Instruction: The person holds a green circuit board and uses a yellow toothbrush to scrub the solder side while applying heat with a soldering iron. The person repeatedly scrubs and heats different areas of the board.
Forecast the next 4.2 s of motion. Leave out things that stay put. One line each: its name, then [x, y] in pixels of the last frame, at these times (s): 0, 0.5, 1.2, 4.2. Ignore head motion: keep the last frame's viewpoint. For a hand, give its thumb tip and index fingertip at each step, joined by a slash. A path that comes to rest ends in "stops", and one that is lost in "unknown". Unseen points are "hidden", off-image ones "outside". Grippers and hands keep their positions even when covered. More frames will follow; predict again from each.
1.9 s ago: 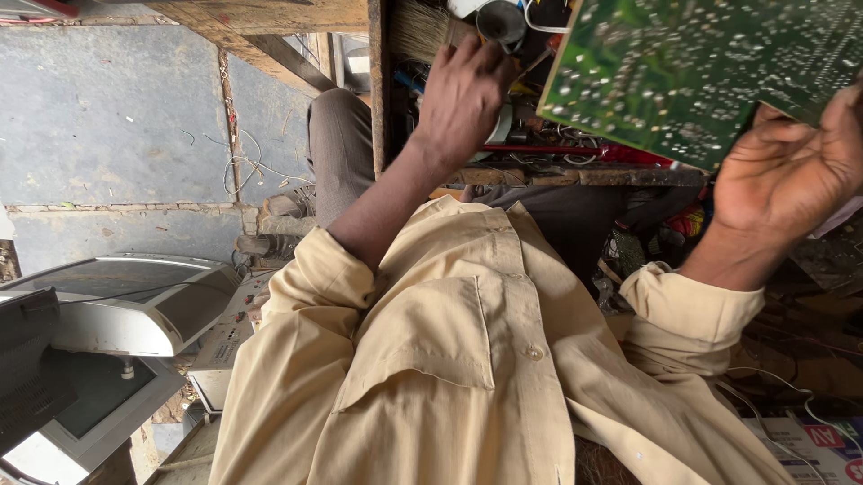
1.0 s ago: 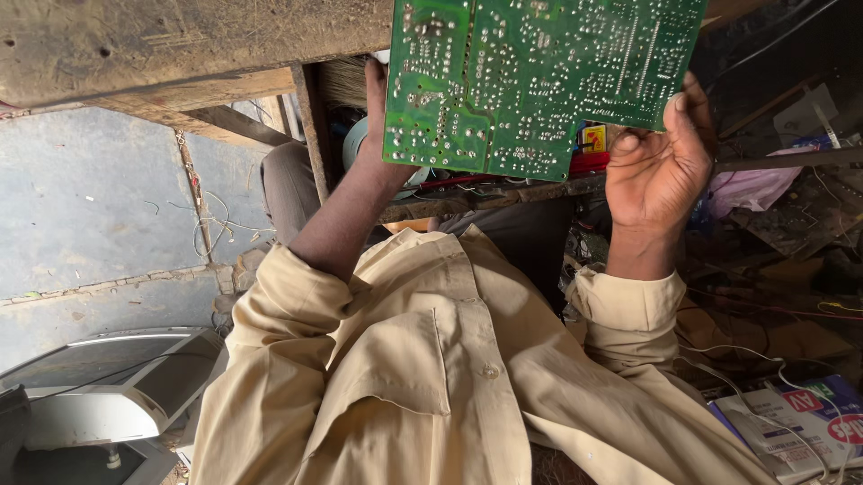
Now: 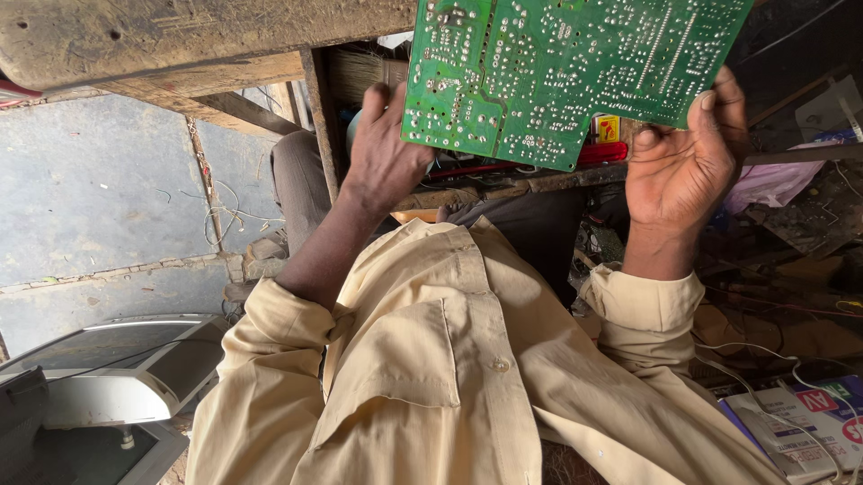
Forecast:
green circuit board: [566, 70] [553, 70] [434, 112] [442, 112]
yellow toothbrush: hidden [374, 109] [307, 149] [307, 96]
left hand: [428, 128]/[436, 118] [360, 128]/[346, 109] [354, 165]/[318, 161] [351, 93]/[310, 78]
right hand: [714, 96]/[709, 75] [698, 95]/[692, 74] [550, 133]/[550, 119] [511, 151]/[550, 122]

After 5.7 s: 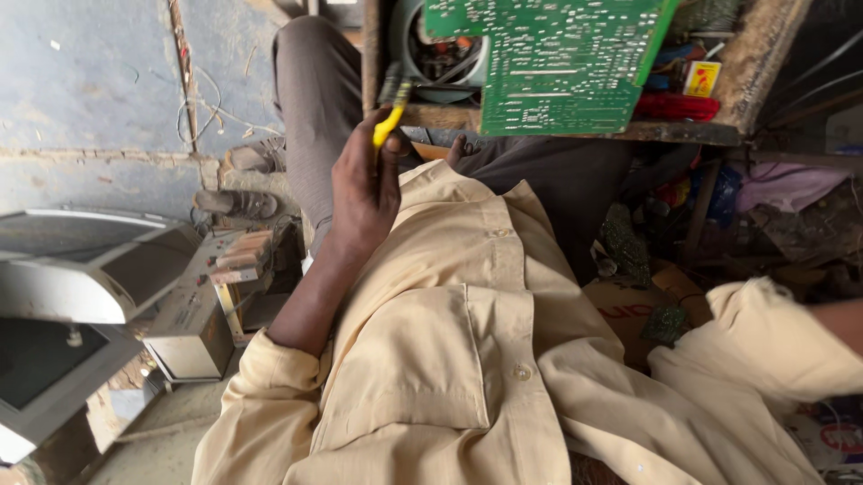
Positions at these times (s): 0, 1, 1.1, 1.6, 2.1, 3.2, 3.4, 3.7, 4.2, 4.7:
yellow toothbrush: [386, 127] [395, 111] [396, 111] [400, 116] [399, 159] [441, 153] [441, 152] [440, 151] [444, 150] [447, 151]
soldering iron: hidden [711, 157] [709, 153] [785, 115] [846, 154] [634, 152] [628, 160] [627, 156] [625, 149] [621, 143]
left hand: [392, 136]/[388, 109] [391, 135]/[388, 114] [391, 136]/[388, 115] [394, 143]/[390, 123] [420, 153]/[403, 127] [456, 162]/[457, 130] [456, 163]/[461, 135] [455, 163]/[460, 132] [448, 161]/[449, 113] [447, 165]/[448, 108]
right hand: [737, 110]/[769, 94] [787, 193]/[767, 179] [791, 179]/[767, 170] outside/[844, 149] outside/[857, 149] [689, 164]/[692, 161] [678, 177]/[690, 163] [675, 173]/[684, 166] [666, 163]/[677, 159] [661, 160]/[682, 147]

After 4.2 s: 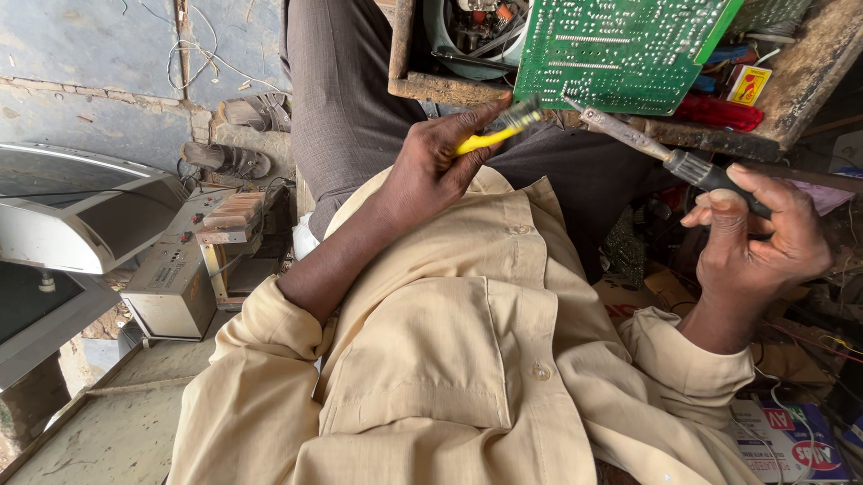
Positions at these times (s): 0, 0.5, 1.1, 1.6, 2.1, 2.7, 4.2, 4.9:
yellow toothbrush: [489, 137] [491, 139] [497, 137] [490, 104] [528, 88] [542, 134] [522, 84] [524, 90]
soldering iron: [678, 162] [679, 155] [691, 140] [690, 137] [685, 138] [790, 146] [690, 135] [703, 112]
left hand: [490, 150]/[503, 99] [487, 154]/[501, 93] [497, 157]/[503, 90] [476, 145]/[471, 98] [480, 143]/[503, 90] [473, 163]/[538, 119] [502, 134]/[510, 72] [499, 135]/[502, 65]
right hand: [721, 182]/[732, 179] [720, 178]/[744, 167] [745, 162]/[766, 151] [747, 165]/[760, 149] [741, 160]/[752, 149] [830, 197]/[809, 202] [748, 165]/[758, 151] [768, 139]/[780, 122]

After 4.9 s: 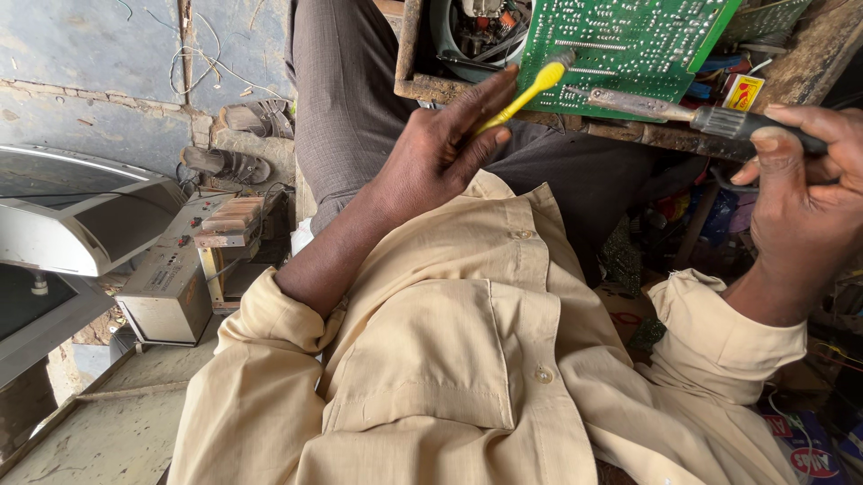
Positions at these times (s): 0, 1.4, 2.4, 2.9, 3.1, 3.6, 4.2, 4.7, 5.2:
yellow toothbrush: [529, 94] [561, 81] [506, 78] [508, 74] [507, 73] [508, 74] [530, 72] [564, 87] [563, 96]
soldering iron: [701, 119] [832, 83] [687, 149] [689, 136] [690, 137] [687, 134] [687, 135] [684, 138] [821, 131]
left hand: [503, 138]/[507, 70] [518, 152]/[545, 110] [508, 121]/[508, 59] [508, 116]/[504, 53] [507, 116]/[505, 52] [505, 116]/[507, 48] [508, 128]/[513, 68] [507, 144]/[542, 93] [507, 153]/[551, 92]
right hand: [765, 145]/[775, 129] outside/[837, 222] [751, 169]/[744, 162] [738, 157]/[752, 149] [737, 165]/[755, 149] [736, 176]/[757, 150] [731, 157]/[750, 141] [729, 157]/[743, 143] outside/[833, 227]

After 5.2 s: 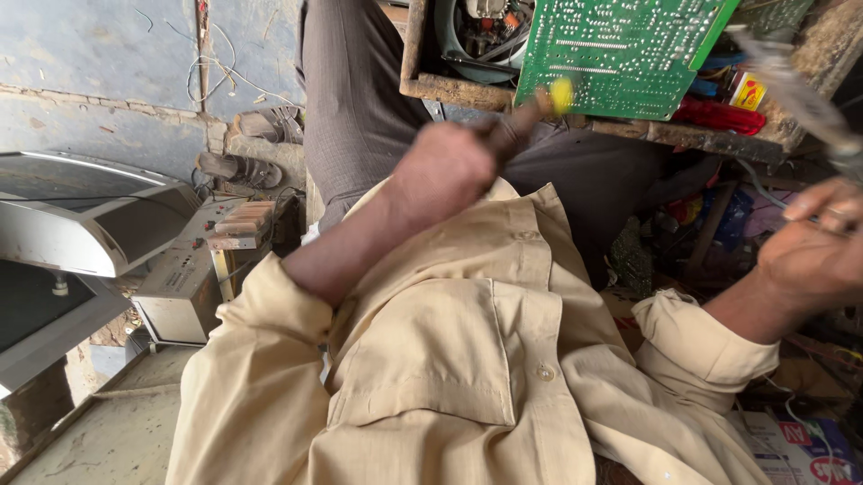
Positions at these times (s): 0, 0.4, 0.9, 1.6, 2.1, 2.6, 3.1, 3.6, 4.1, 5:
yellow toothbrush: [558, 96] [563, 194] [500, 55] [498, 61] [500, 65] [542, 79] [561, 93] [562, 80] [504, 64] [504, 70]
soldering iron: [825, 128] [711, 144] [678, 148] [678, 149] [684, 138] [683, 137] [684, 140] [758, 140] [679, 154] [678, 147]
left hand: [505, 153]/[546, 92] [501, 192]/[538, 144] [497, 98]/[490, 36] [496, 107]/[491, 46] [498, 109]/[494, 45] [511, 142]/[521, 85] [498, 153]/[539, 98] [487, 163]/[541, 104] [495, 115]/[490, 59] [505, 119]/[500, 54]
right hand: outside/[839, 225] [788, 175]/[776, 168] [743, 168]/[737, 161] [720, 169]/[745, 157] [729, 161]/[744, 144] [727, 153]/[739, 139] [766, 159]/[755, 155] [822, 187]/[811, 177] [748, 171]/[738, 163] [728, 165]/[736, 154]

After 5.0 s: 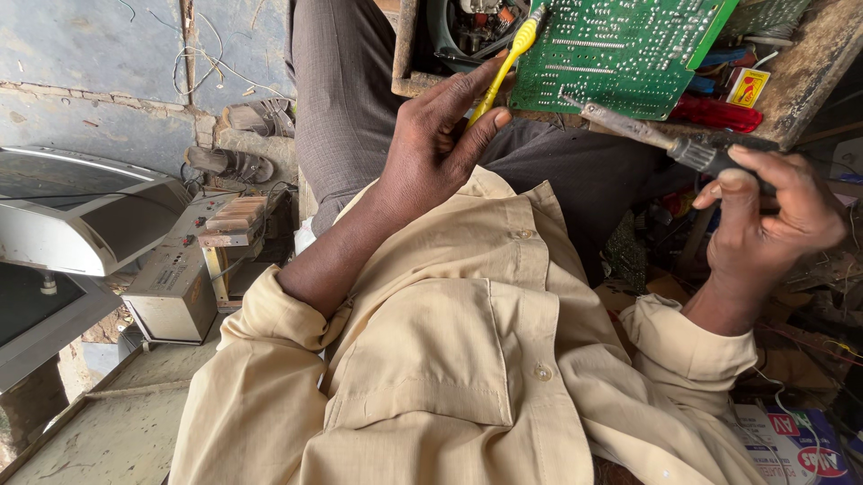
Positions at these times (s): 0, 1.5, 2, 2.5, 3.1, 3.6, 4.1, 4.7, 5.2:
yellow toothbrush: [504, 70] [602, 140] [532, 158] [508, 64] [508, 63] [528, 71] [563, 93] [576, 152] [537, 85]
soldering iron: [677, 148] [675, 142] [731, 126] [718, 153] [681, 153] [682, 149] [679, 148] [792, 147] [705, 155]
left hand: [505, 120]/[500, 54] [542, 180]/[575, 137] [465, 196]/[464, 205] [511, 122]/[504, 53] [520, 117]/[510, 41] [523, 124]/[517, 51] [500, 153]/[542, 97] [507, 163]/[560, 120] [529, 127]/[528, 69]
right hand: [727, 167]/[735, 156] [701, 99]/[689, 102] [808, 163]/[791, 156] [789, 175]/[789, 174] [734, 168]/[745, 168] [730, 168]/[749, 158] [727, 157]/[740, 155] [843, 204]/[817, 211] [769, 177]/[767, 176]

